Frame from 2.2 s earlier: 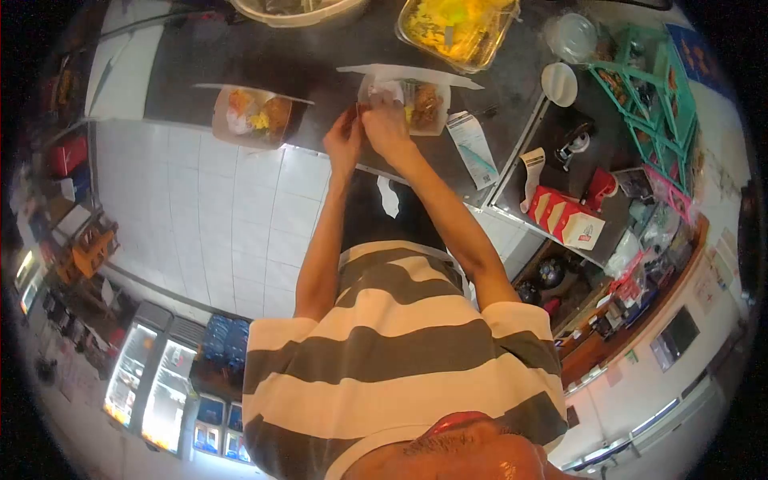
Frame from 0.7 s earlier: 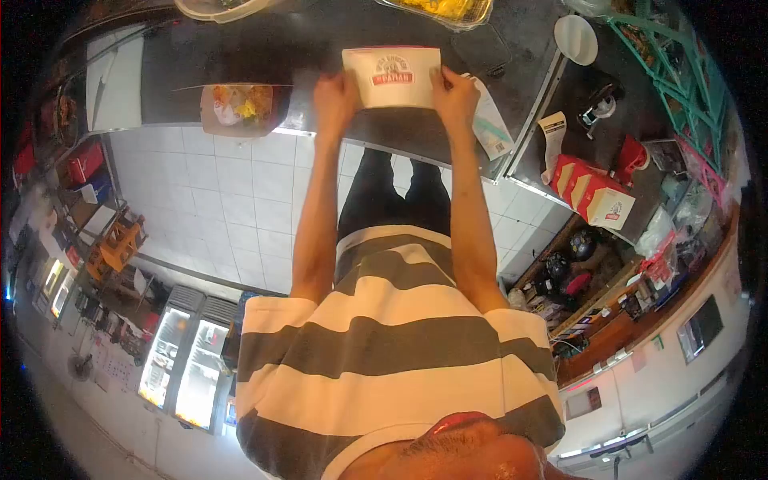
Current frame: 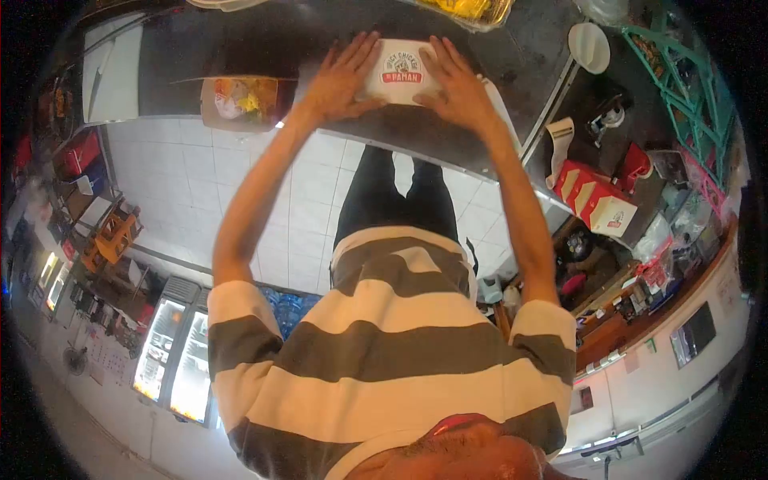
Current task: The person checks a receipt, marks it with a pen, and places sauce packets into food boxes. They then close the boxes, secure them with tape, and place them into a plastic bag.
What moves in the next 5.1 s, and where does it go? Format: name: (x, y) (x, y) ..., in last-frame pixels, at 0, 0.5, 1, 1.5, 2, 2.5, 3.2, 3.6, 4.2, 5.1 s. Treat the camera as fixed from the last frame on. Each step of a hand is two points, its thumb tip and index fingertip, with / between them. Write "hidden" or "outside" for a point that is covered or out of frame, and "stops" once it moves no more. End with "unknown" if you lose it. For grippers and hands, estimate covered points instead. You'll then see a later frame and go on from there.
white paper food box with red logo: (400, 72) (402, 71) (413, 65) (415, 66) (412, 66) (410, 60) (403, 62) (403, 62) (403, 62) hidden
white paper food box with red logo: (240, 102) (240, 102) (240, 102) (240, 102) (240, 102) (240, 102) (240, 102) (277, 103) (397, 63) (392, 74)
left hand: (381, 84)/(379, 38) (368, 99)/(389, 71) (398, 99)/(413, 80) (398, 96)/(416, 82) (400, 99)/(412, 82) (397, 93)/(406, 72) (218, 118)/(207, 113) (241, 125)/(243, 129) (350, 98)/(347, 91) (296, 70)/(273, 51)
right hand: (421, 87)/(428, 46) (427, 108)/(420, 81) (583, 117)/(588, 120) (602, 152)/(594, 148) (578, 145)/(576, 149) (416, 84)/(415, 93) (296, 117)/(312, 108) (319, 110)/(329, 102) (453, 90)/(457, 71) (491, 30)/(510, 14)

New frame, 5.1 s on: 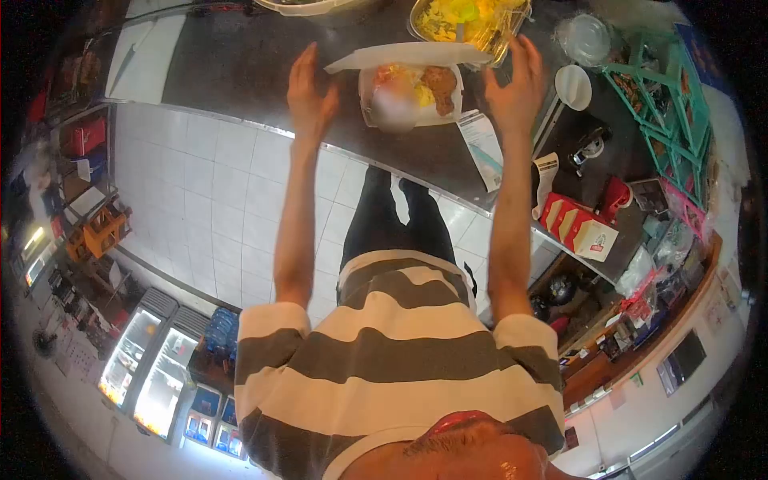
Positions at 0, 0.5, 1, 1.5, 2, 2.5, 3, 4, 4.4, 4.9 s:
white paper food box with red logo: (410, 91) (412, 98) (417, 98) (417, 98) (416, 98) (418, 99) (424, 98) (469, 110) (461, 104) (432, 104)
left hand: (330, 78)/(314, 58) (362, 101)/(354, 95) (361, 111)/(362, 100) (371, 101)/(372, 107) (373, 94)/(369, 93) (397, 110)/(383, 64) (387, 124)/(405, 92) (406, 124)/(423, 110) (398, 124)/(419, 110) (399, 128)/(415, 108)
right hand: (491, 62)/(506, 49) (466, 103)/(472, 91) (463, 110)/(468, 93) (462, 92)/(461, 99) (451, 93)/(452, 92) (432, 119)/(431, 81) (445, 128)/(432, 101) (588, 173)/(586, 174) (558, 178)/(555, 179) (419, 119)/(435, 112)

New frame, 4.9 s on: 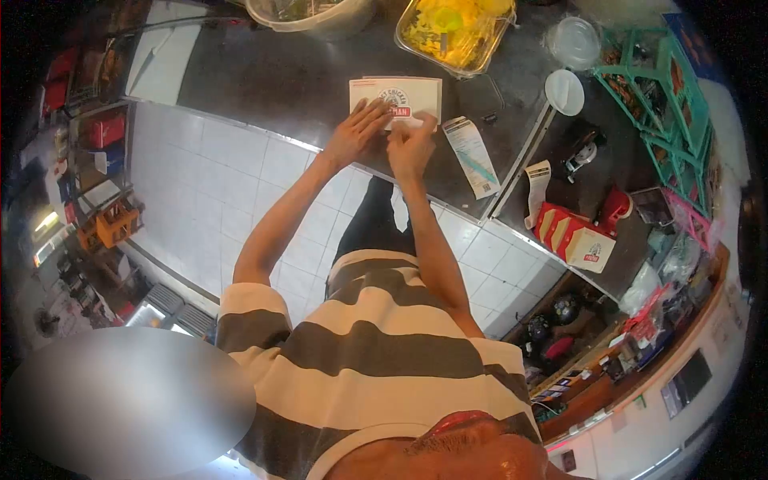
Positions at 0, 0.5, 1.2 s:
white paper food box with red logo: (395, 104) (391, 91) (521, 168)
left hand: (381, 133)/(393, 113) (385, 126)/(385, 118) (525, 253)/(529, 250)
right hand: (397, 123)/(412, 116) (408, 131)/(429, 130) (577, 299)/(581, 299)

